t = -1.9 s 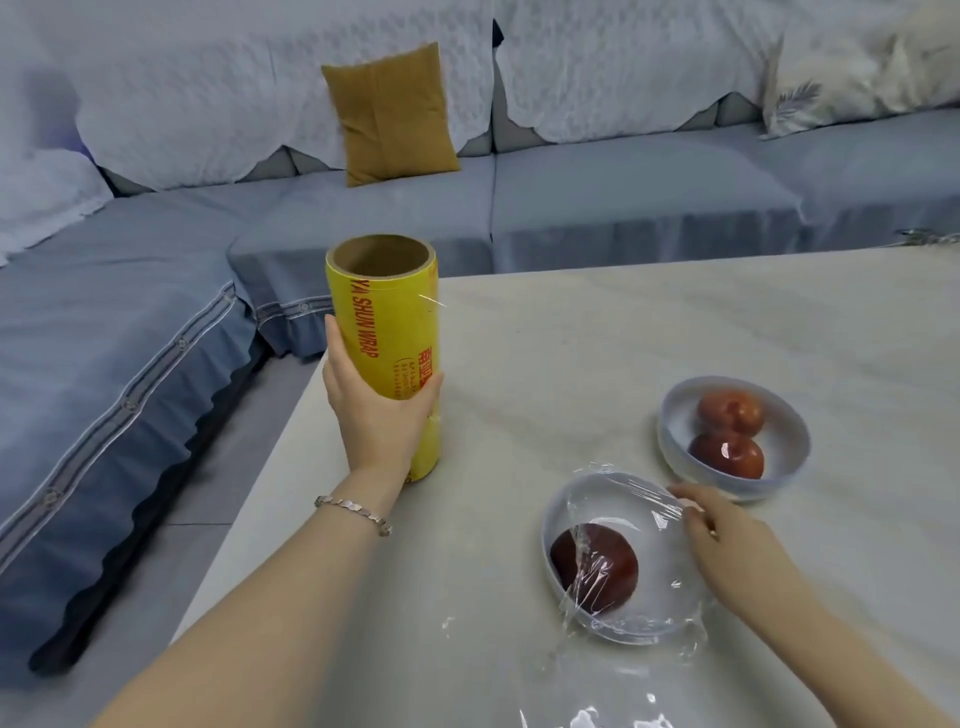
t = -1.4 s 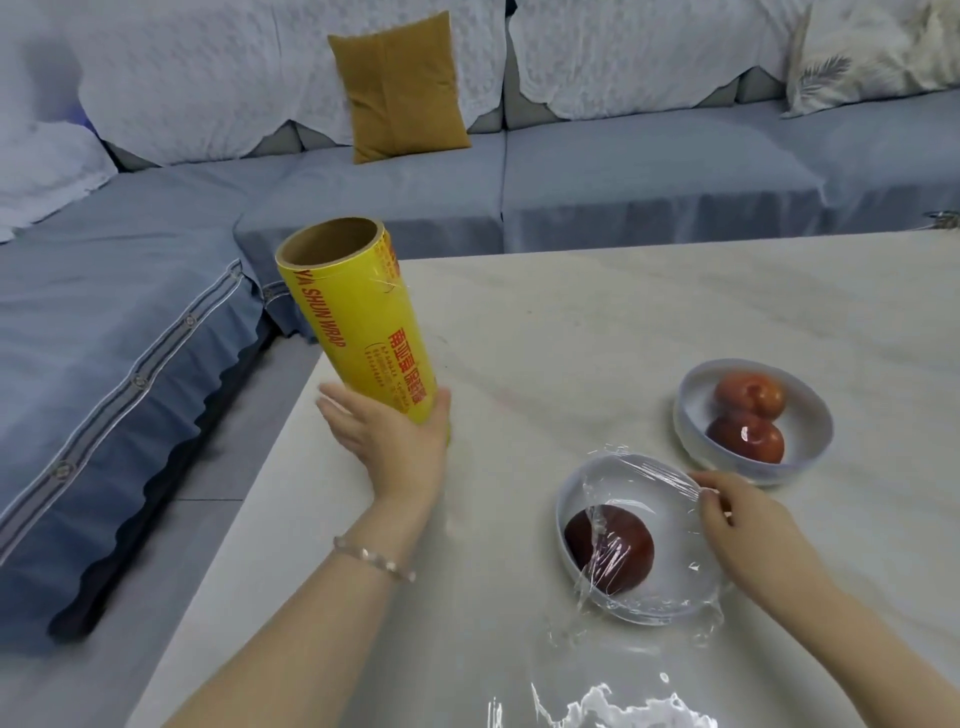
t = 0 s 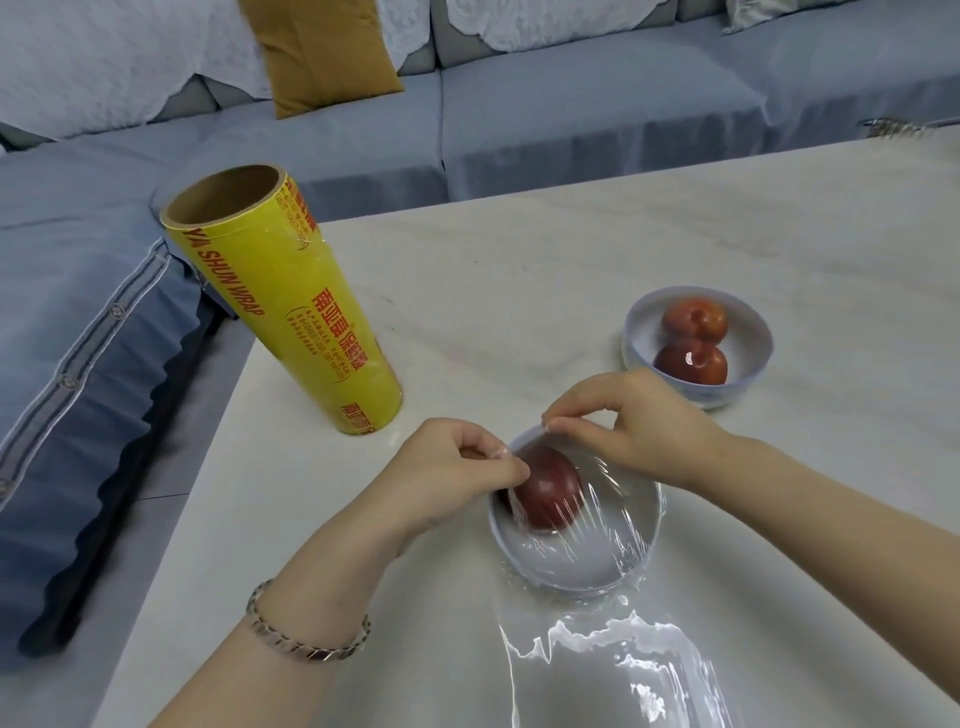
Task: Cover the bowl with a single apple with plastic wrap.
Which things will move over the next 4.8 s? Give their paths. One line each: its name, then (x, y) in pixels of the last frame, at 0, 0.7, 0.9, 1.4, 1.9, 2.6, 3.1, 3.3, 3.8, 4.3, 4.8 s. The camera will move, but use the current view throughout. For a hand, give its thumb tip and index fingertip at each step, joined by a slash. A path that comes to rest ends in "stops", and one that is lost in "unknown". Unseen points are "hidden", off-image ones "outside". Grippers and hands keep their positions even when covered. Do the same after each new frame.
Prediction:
bowl with a single dark red apple: (574, 510) (574, 510) (574, 510) (574, 510) (574, 510) (574, 510) (574, 510) (574, 510) (574, 510) (574, 510) (562, 526)
clear sheet of plastic wrap: (582, 507) (535, 495) (534, 497) (544, 516) (549, 522) (551, 526) (549, 505) (550, 511) (554, 529) (550, 540) (565, 531)
left hand: (532, 466)/(515, 465) (434, 403)/(444, 420) (434, 393)/(436, 423) (457, 416)/(460, 430) (473, 416)/(487, 446) (514, 432)/(490, 466) (472, 404)/(487, 435) (466, 407)/(477, 435) (450, 413)/(469, 444) (433, 470)/(423, 463) (616, 638)/(554, 429)
right hand: (545, 416)/(538, 419) (549, 381)/(555, 399) (528, 435)/(543, 443) (554, 439)/(555, 447) (564, 436)/(604, 449) (555, 451)/(583, 456) (564, 391)/(578, 407) (562, 393)/(580, 409) (570, 404)/(577, 428) (591, 445)/(614, 493) (624, 440)/(634, 455)

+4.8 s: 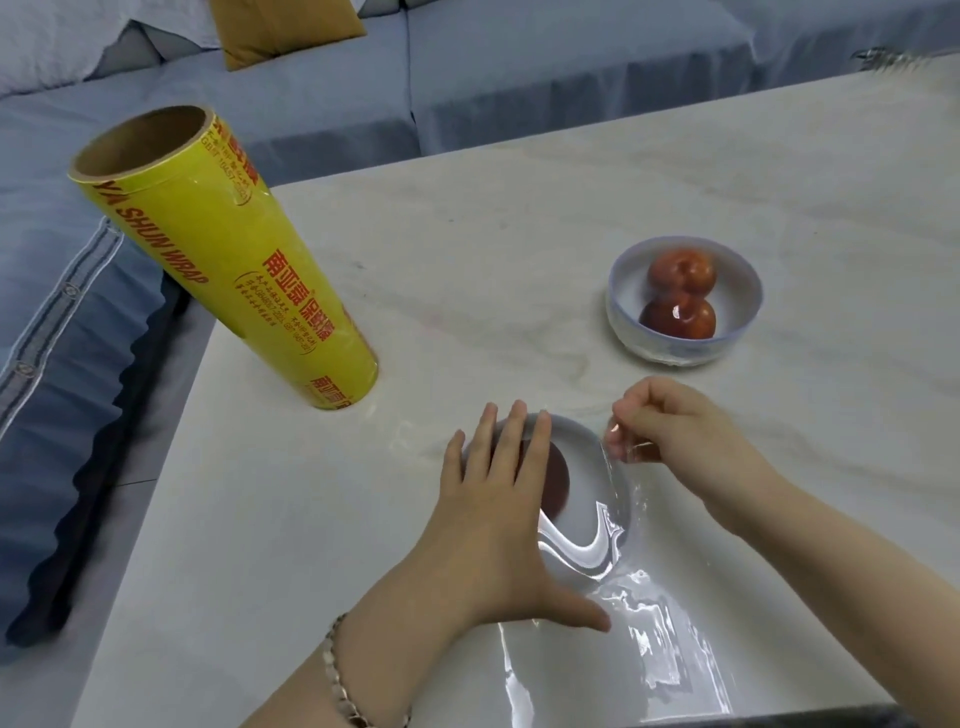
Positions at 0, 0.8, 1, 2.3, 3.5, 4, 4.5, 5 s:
bowl with a single dark red apple: (542, 500) (528, 466) (514, 451) (514, 440) (516, 441) (518, 451) (520, 450) (519, 439)
clear sheet of plastic wrap: (550, 498) (532, 467) (515, 451) (513, 448) (526, 453) (517, 452) (528, 453) (534, 451)
left hand: (605, 602)/(536, 393) (614, 511)/(496, 367) (608, 463)/(478, 357) (608, 455)/(488, 366) (562, 531)/(523, 358) (613, 493)/(487, 373) (555, 548)/(539, 361) (562, 524)/(518, 355)
right hand: (610, 401)/(621, 416) (627, 388)/(608, 430) (580, 393)/(568, 431) (619, 391)/(598, 420) (626, 382)/(619, 395) (569, 397)/(574, 428) (615, 368)/(615, 388) (654, 373)/(649, 400)

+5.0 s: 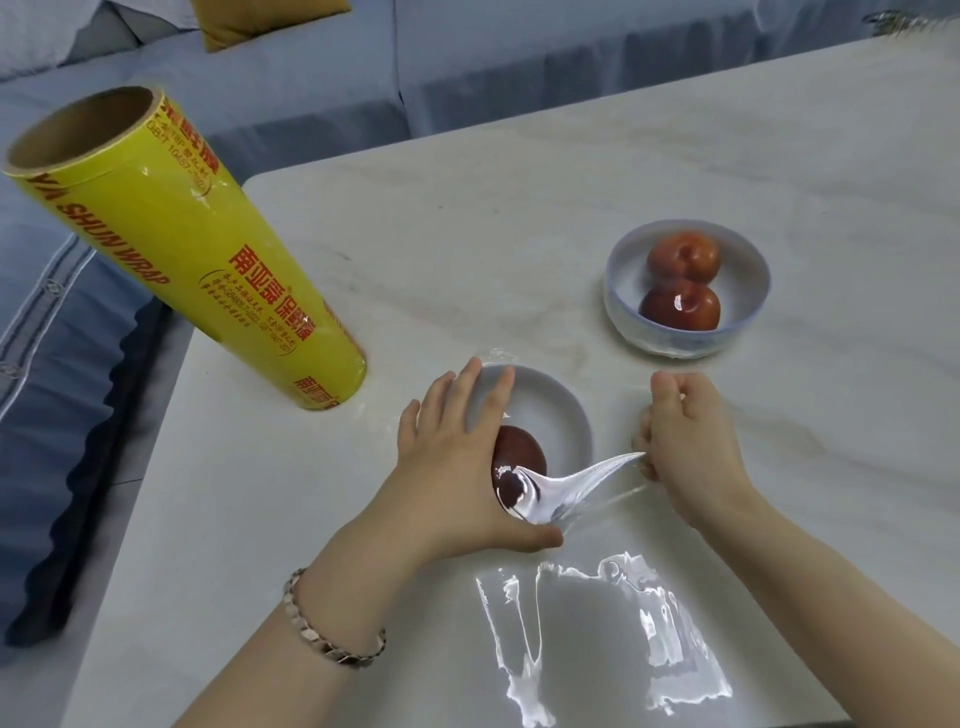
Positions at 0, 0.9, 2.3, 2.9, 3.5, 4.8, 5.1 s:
bowl with a single dark red apple: (509, 449) (499, 453) (517, 507) (536, 534) (542, 538) (536, 553) (533, 551)
clear sheet of plastic wrap: (528, 453) (512, 455) (523, 502) (542, 528) (552, 519) (544, 550) (534, 551)
left hand: (559, 531)/(510, 353) (562, 535)/(501, 347) (459, 386)/(467, 400) (543, 408)/(536, 469) (550, 420)/(547, 437) (511, 468)/(550, 457) (499, 467)/(537, 448)
right hand: (654, 368)/(650, 397) (608, 395)/(600, 422) (573, 447)/(568, 452) (577, 443)/(573, 450) (573, 351)/(601, 369) (607, 453)/(583, 459) (537, 501)/(514, 455)

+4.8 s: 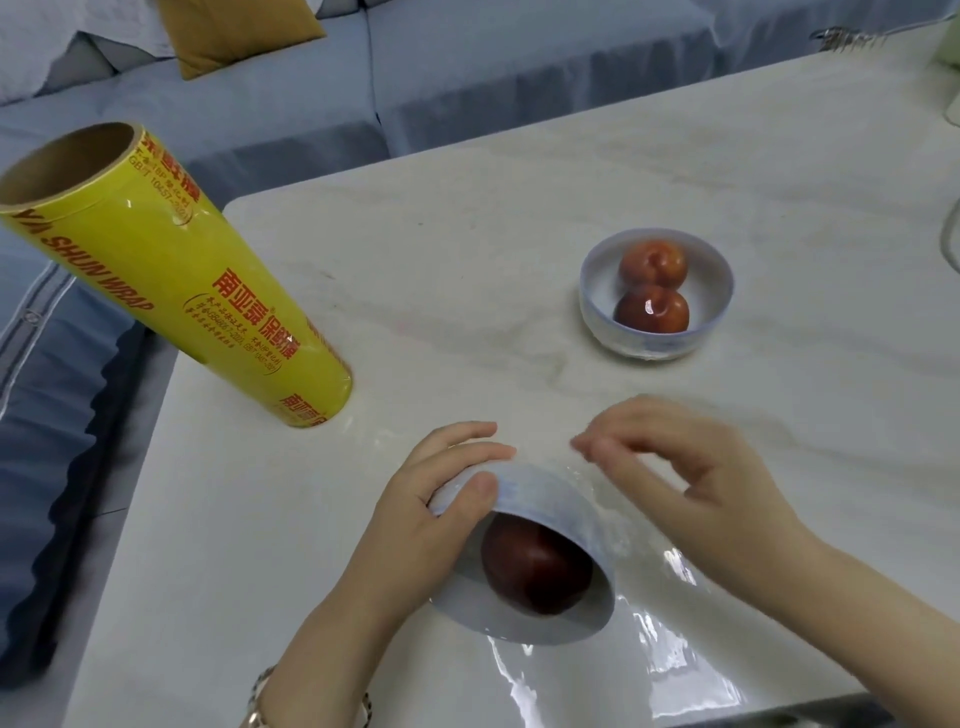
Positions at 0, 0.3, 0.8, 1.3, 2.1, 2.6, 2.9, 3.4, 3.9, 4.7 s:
bowl with a single dark red apple: (521, 552) (517, 550) (526, 531) (516, 543) (507, 555) (526, 562) (521, 563) (515, 562) (517, 565) (540, 563)
clear sheet of plastic wrap: (526, 548) (518, 550) (527, 529) (519, 538) (514, 544) (529, 559) (524, 563) (517, 562) (517, 565) (540, 560)
left hand: (492, 472)/(530, 459) (481, 471)/(518, 451) (450, 423)/(484, 434) (471, 439)/(510, 444) (491, 468)/(503, 453) (520, 502)/(525, 467) (504, 499)/(516, 466) (492, 488)/(508, 459) (507, 470)/(507, 466) (484, 433)/(518, 469)
right hand: (581, 451)/(559, 458) (518, 501)/(496, 459) (582, 439)/(563, 494) (520, 423)/(547, 464) (547, 393)/(530, 413) (522, 464)/(527, 474) (524, 474)/(558, 489) (569, 449)/(548, 440) (554, 541)/(505, 511) (568, 478)/(556, 463)

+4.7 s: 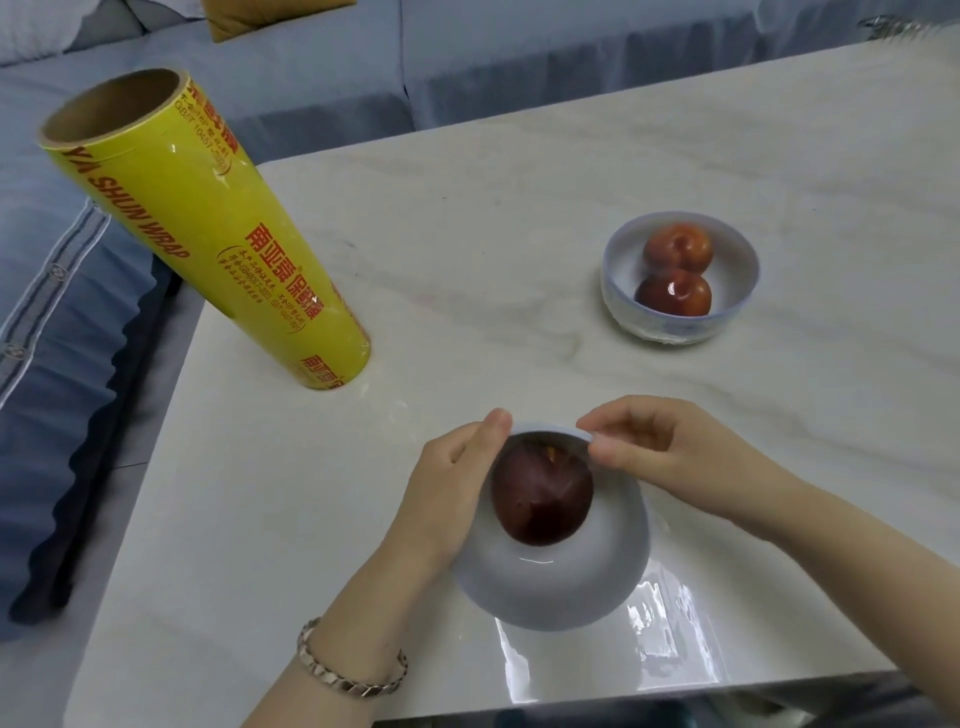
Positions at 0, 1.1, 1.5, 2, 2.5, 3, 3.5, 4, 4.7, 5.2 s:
bowl with a single dark red apple: (549, 527) (552, 527) (551, 530) (546, 527) (551, 522) (536, 534) (539, 541) (549, 543) (544, 540) (546, 551)
clear sheet of plastic wrap: (549, 524) (555, 518) (554, 524) (548, 524) (553, 521) (539, 529) (545, 528) (556, 532) (547, 536) (548, 550)
left hand: (502, 399)/(532, 439) (510, 401)/(487, 467) (505, 409)/(503, 457) (484, 401)/(496, 453) (523, 427)/(533, 450) (470, 386)/(537, 426) (495, 402)/(513, 452) (522, 431)/(519, 460) (503, 424)/(515, 454) (516, 431)/(548, 457)
right hand: (583, 446)/(570, 433) (526, 404)/(566, 425) (537, 400)/(560, 427) (580, 397)/(535, 423) (592, 440)/(566, 464) (567, 430)/(566, 454) (569, 394)/(586, 415) (600, 393)/(621, 414) (541, 427)/(544, 422) (530, 433)/(534, 459)

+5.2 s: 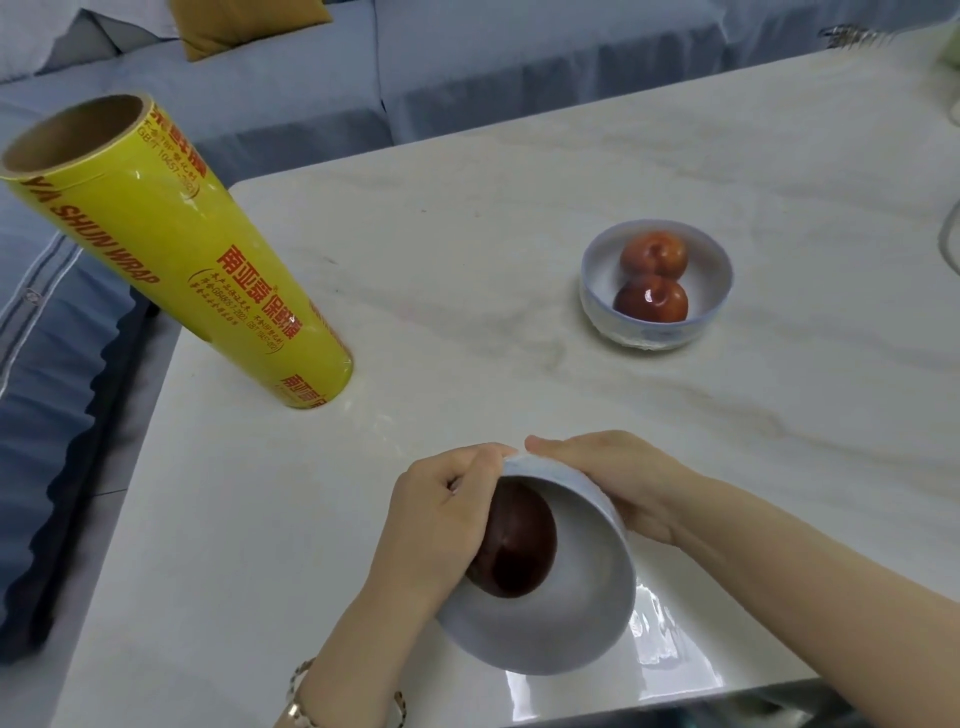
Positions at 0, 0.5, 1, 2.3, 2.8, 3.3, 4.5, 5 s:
bowl with a single dark red apple: (533, 564) (527, 556) (525, 557) (522, 538) (526, 541) (533, 544) (529, 540) (540, 551)
clear sheet of plastic wrap: (534, 563) (529, 554) (525, 557) (527, 533) (531, 535) (537, 534) (532, 535) (542, 550)
left hand: (498, 444)/(531, 470) (476, 427)/(497, 471) (472, 426)/(523, 473) (496, 433)/(513, 435) (510, 437)/(520, 435) (516, 446)/(501, 408) (521, 448)/(528, 419) (538, 473)/(547, 446)
right hand: (513, 445)/(519, 470) (538, 458)/(509, 445) (508, 466)/(461, 448) (538, 439)/(539, 456) (584, 459)/(562, 460) (527, 423)/(568, 450) (504, 430)/(509, 414) (538, 462)/(551, 463)

